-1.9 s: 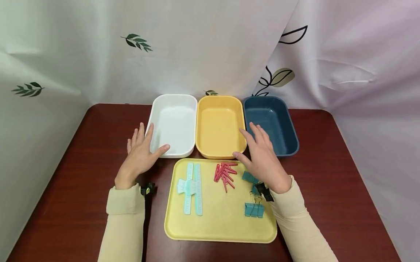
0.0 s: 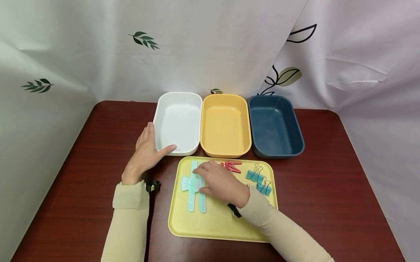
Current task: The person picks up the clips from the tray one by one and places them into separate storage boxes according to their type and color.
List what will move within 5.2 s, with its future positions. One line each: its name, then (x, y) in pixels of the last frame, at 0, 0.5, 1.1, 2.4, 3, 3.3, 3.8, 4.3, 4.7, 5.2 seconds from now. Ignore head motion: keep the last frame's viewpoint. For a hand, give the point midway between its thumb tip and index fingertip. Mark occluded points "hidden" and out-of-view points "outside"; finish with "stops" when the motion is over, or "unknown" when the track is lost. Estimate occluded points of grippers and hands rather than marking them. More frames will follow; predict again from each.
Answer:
mint green sealing clip: (201, 186) (200, 187) (200, 187) (198, 183) (196, 181) (195, 179) (194, 174) (193, 160) (192, 153) (191, 145)
right hand: (192, 183) (191, 187) (191, 187) (191, 181) (189, 179) (187, 177) (185, 171) (184, 158) (184, 149) (184, 140)

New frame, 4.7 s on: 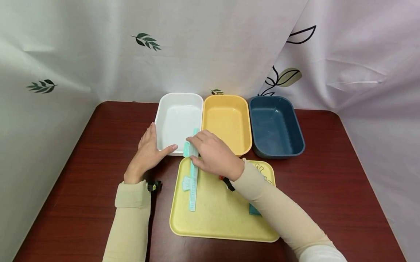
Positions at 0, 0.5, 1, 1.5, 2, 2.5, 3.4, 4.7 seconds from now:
mint green sealing clip: (194, 152) (193, 144) (190, 139) (189, 134) (189, 131) (188, 128) (188, 125) (192, 132)
right hand: (186, 148) (185, 139) (184, 133) (184, 127) (184, 125) (183, 121) (181, 118) (187, 130)

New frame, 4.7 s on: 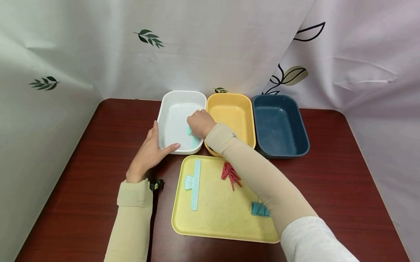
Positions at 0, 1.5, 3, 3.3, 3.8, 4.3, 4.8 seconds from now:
right hand: (189, 129) (181, 122) (179, 146) (178, 154) (177, 167) (177, 174) (178, 178)

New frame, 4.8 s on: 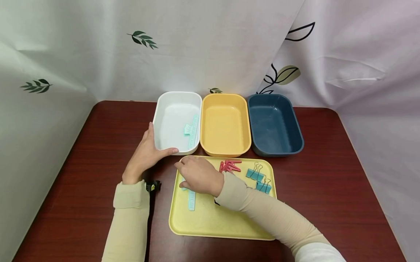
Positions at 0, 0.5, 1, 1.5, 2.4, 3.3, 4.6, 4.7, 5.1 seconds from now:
mint green sealing clip: (192, 189) (192, 189) (192, 186) (192, 185) (192, 184) (191, 181) (190, 176) (190, 175) (189, 167)
right hand: (174, 179) (176, 183) (177, 186) (179, 186) (181, 184) (180, 180) (179, 177) (178, 175) (178, 167)

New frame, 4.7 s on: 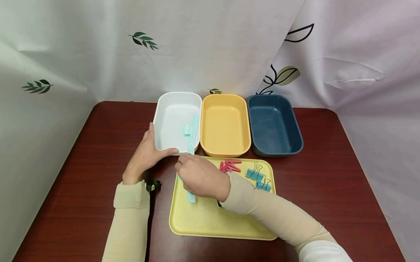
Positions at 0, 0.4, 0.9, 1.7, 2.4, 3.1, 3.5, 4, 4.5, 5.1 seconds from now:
mint green sealing clip: (190, 175) (190, 167) (188, 158) (186, 148) (181, 139) (177, 132) (176, 130) (173, 129) stops
right hand: (179, 175) (178, 167) (177, 158) (176, 147) (171, 138) (169, 129) (168, 125) (166, 123) stops

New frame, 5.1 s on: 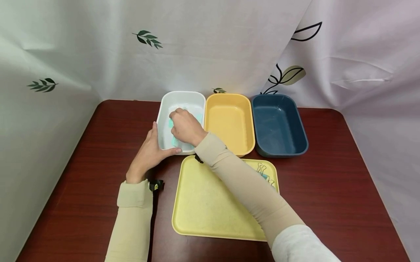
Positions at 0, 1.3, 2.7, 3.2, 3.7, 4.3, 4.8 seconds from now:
mint green sealing clip: (177, 127) (178, 133) (182, 134) stops
left hand: (161, 134) (162, 134) (162, 135) (162, 135) (161, 130) (168, 127) (186, 128)
right hand: (170, 121) (169, 130) (166, 127) (169, 124) (179, 123) (193, 129) (208, 138)

